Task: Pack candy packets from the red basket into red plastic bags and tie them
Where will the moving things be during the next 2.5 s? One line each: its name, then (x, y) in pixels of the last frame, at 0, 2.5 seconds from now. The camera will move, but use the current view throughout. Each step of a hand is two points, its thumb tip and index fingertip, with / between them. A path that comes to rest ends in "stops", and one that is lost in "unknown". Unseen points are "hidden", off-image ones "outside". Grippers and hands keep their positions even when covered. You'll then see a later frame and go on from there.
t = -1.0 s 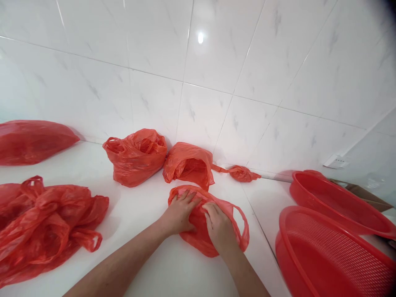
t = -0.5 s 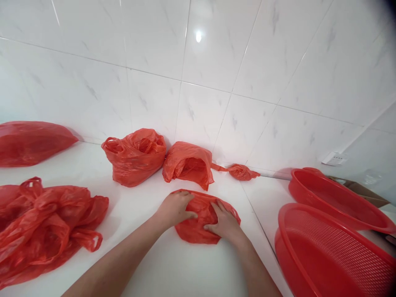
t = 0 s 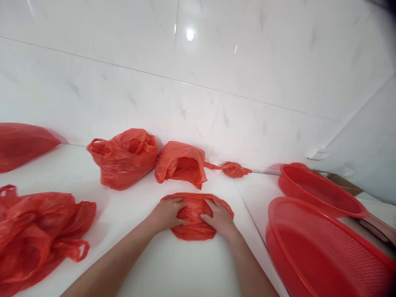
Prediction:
red plastic basket with candy: (321, 192) (291, 176)
left hand: (183, 225)/(187, 207) (174, 200)/(176, 202)
right hand: (201, 215)/(206, 199) (317, 179)/(325, 185)

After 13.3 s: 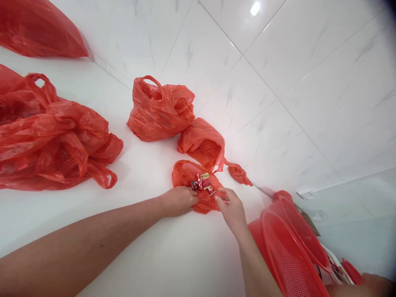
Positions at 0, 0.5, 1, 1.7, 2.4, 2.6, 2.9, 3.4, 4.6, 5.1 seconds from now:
red plastic bag: (197, 188) hidden hidden (202, 189) (201, 189) (202, 190) (205, 191) (202, 191) (210, 202) (210, 201)
right hand: (218, 196)/(218, 191) (232, 249)/(229, 248) (229, 199)/(237, 192) (230, 187)/(225, 193) (233, 188)/(228, 190) (239, 191)/(230, 192) (234, 193)/(228, 195) (230, 205)/(226, 202) (210, 199)/(212, 201) (222, 203)/(218, 201)

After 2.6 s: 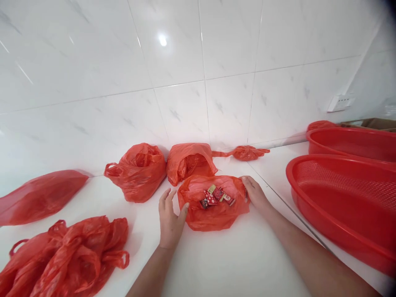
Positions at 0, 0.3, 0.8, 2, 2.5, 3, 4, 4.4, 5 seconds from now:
red plastic bag: (212, 204) (212, 204) (210, 207) (216, 214) (215, 213) (206, 202) (197, 186) (195, 190) (203, 197)
left hand: (187, 203)/(177, 190) (190, 198)/(178, 183) (175, 195)/(175, 195) (209, 220)/(207, 204) (210, 219)/(198, 191) (177, 194)/(180, 191) (163, 173)/(168, 170) (162, 207)/(161, 187) (183, 188)/(184, 185)
right hand: (243, 178)/(240, 184) (241, 183)/(240, 187) (245, 197)/(244, 196) (211, 212)/(217, 212) (220, 210)/(220, 208) (245, 181)/(242, 179) (230, 161)/(224, 162) (228, 184)/(224, 168) (218, 186)/(216, 184)

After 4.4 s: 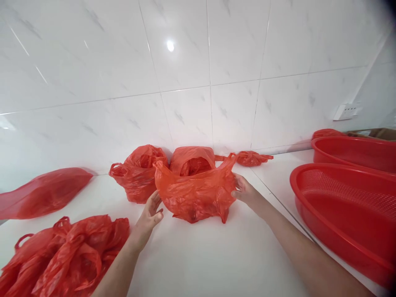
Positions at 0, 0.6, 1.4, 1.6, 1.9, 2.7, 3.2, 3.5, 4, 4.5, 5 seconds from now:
red plastic bag: (197, 194) (204, 201) (203, 206) (206, 213) (206, 218) (213, 228) (208, 227) stops
left hand: (163, 209)/(163, 189) (184, 191)/(186, 188) (185, 193)/(189, 190) (192, 195)/(197, 191) (187, 193)/(189, 191) (207, 209)/(199, 190) (189, 195)/(199, 194) (190, 194)/(197, 191) (194, 203)/(195, 197) stops
right hand: (230, 189)/(227, 173) (220, 191)/(218, 189) (215, 184)/(210, 183) (213, 189)/(213, 197) (221, 181)/(219, 202) (209, 190)/(219, 204) (204, 196)/(201, 197) (204, 201)/(202, 193) (208, 195)/(208, 203) unknown

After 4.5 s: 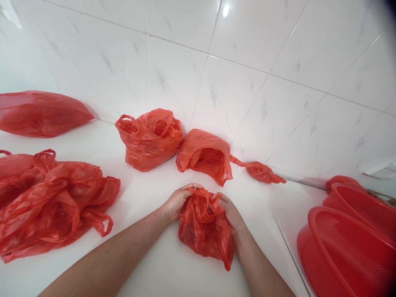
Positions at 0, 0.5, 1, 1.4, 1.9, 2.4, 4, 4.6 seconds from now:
red plastic bag: (206, 227) (206, 226) (206, 225) (207, 228) (213, 222) (219, 231) hidden hidden
left hand: (199, 195)/(202, 189) (199, 195)/(202, 188) (199, 193)/(203, 189) (207, 201)/(211, 198) (208, 203)/(215, 199) outside/(250, 268) outside/(33, 163) (191, 179)/(201, 174)

